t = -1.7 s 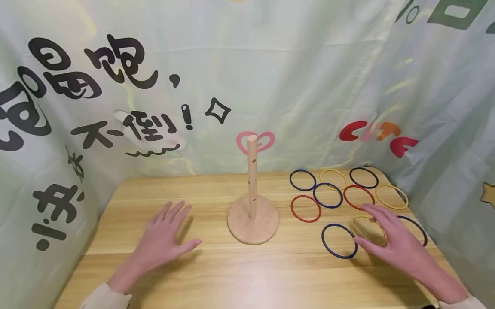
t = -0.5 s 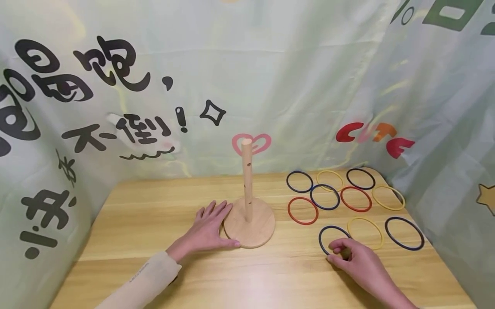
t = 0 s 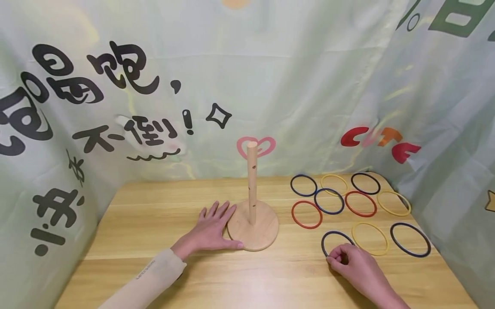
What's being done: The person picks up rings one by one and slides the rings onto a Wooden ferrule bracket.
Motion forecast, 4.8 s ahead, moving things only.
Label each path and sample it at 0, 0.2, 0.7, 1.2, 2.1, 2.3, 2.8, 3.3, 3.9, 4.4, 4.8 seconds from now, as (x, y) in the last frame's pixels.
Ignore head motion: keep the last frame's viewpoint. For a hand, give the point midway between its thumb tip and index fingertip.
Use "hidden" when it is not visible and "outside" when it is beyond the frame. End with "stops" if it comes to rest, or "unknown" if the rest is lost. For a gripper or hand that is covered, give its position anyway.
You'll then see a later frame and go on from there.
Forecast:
blue plastic ring: (338, 246) (337, 244) (329, 232) (301, 217) (270, 158) (263, 156) (254, 173) (252, 202) (253, 220) stops
right hand: (335, 262) (336, 261) (343, 246) (327, 214) (297, 155) (290, 153) (277, 169) (270, 200) (269, 215) stops

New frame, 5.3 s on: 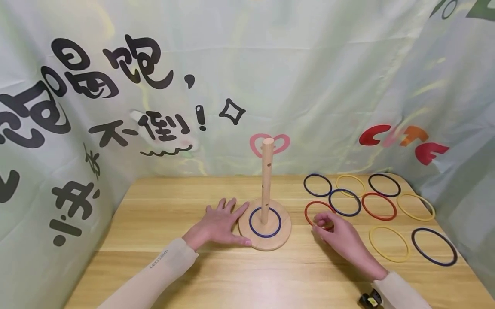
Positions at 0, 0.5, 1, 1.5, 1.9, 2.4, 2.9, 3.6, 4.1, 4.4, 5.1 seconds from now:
red plastic ring: (320, 215) (321, 217) (322, 219) (318, 221) (313, 229) (301, 243) (284, 229) (269, 172) (269, 159) (271, 168) (266, 202)
right hand: (318, 226) (321, 230) (321, 235) (324, 232) (322, 234) (312, 232) (301, 214) (296, 162) (292, 151) (291, 161) (285, 197)

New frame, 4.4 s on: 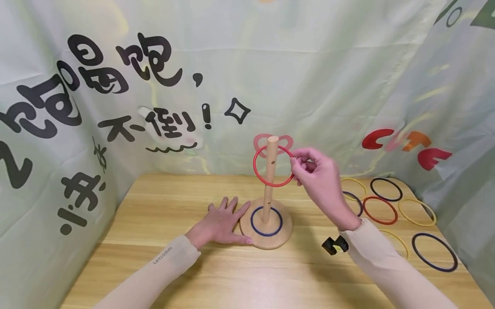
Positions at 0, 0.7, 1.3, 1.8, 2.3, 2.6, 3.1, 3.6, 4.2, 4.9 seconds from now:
red plastic ring: (274, 166) (268, 200) (268, 217) (266, 221) stops
blue plastic ring: (348, 204) (348, 204) (348, 204) (348, 204) (348, 204) (348, 204) (348, 204) (344, 206) (336, 213) (318, 220)
right hand: (294, 160) (287, 196) (285, 215) (284, 216) (306, 213) (322, 209) (342, 210) (340, 216) (335, 224) (329, 219)

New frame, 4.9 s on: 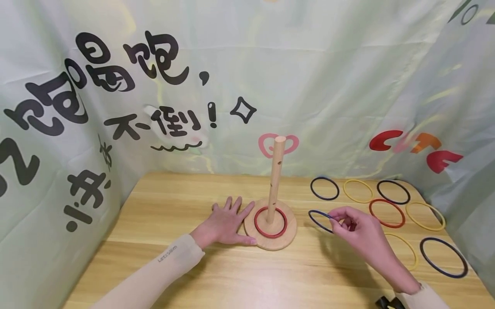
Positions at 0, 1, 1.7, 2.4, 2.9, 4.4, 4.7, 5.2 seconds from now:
blue plastic ring: (325, 221) (317, 180) (297, 154) (278, 174) (275, 195) (270, 220) stops
right hand: (335, 221) (344, 176) (324, 149) (300, 170) (295, 192) (290, 217) (297, 214) (325, 214)

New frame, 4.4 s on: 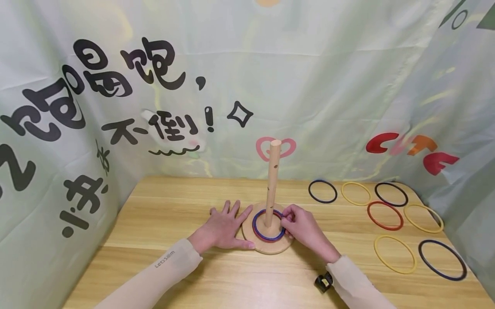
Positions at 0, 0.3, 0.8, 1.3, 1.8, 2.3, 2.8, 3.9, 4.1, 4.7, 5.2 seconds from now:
yellow plastic ring: (395, 254) (395, 254) (395, 254) (395, 254) (394, 253) (382, 252) (357, 249) (295, 246) (286, 233) (279, 178) (279, 159)
right hand: (288, 221) (295, 217) (323, 217) (363, 238) (381, 253) (375, 261) (357, 257) (310, 237) (305, 222) (306, 169) (305, 153)

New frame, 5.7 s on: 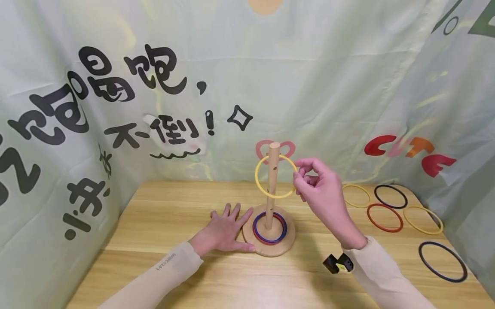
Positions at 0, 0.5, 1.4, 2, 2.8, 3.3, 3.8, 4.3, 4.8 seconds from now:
yellow plastic ring: (276, 176) (278, 193) (270, 226) stops
blue plastic ring: (322, 194) (322, 194) (322, 194) (322, 194) (322, 194) (322, 193) (325, 199) (317, 210) (309, 223)
right hand: (298, 172) (296, 190) (289, 222) (288, 221) (316, 206) (324, 201) (325, 212) (319, 220) (317, 230)

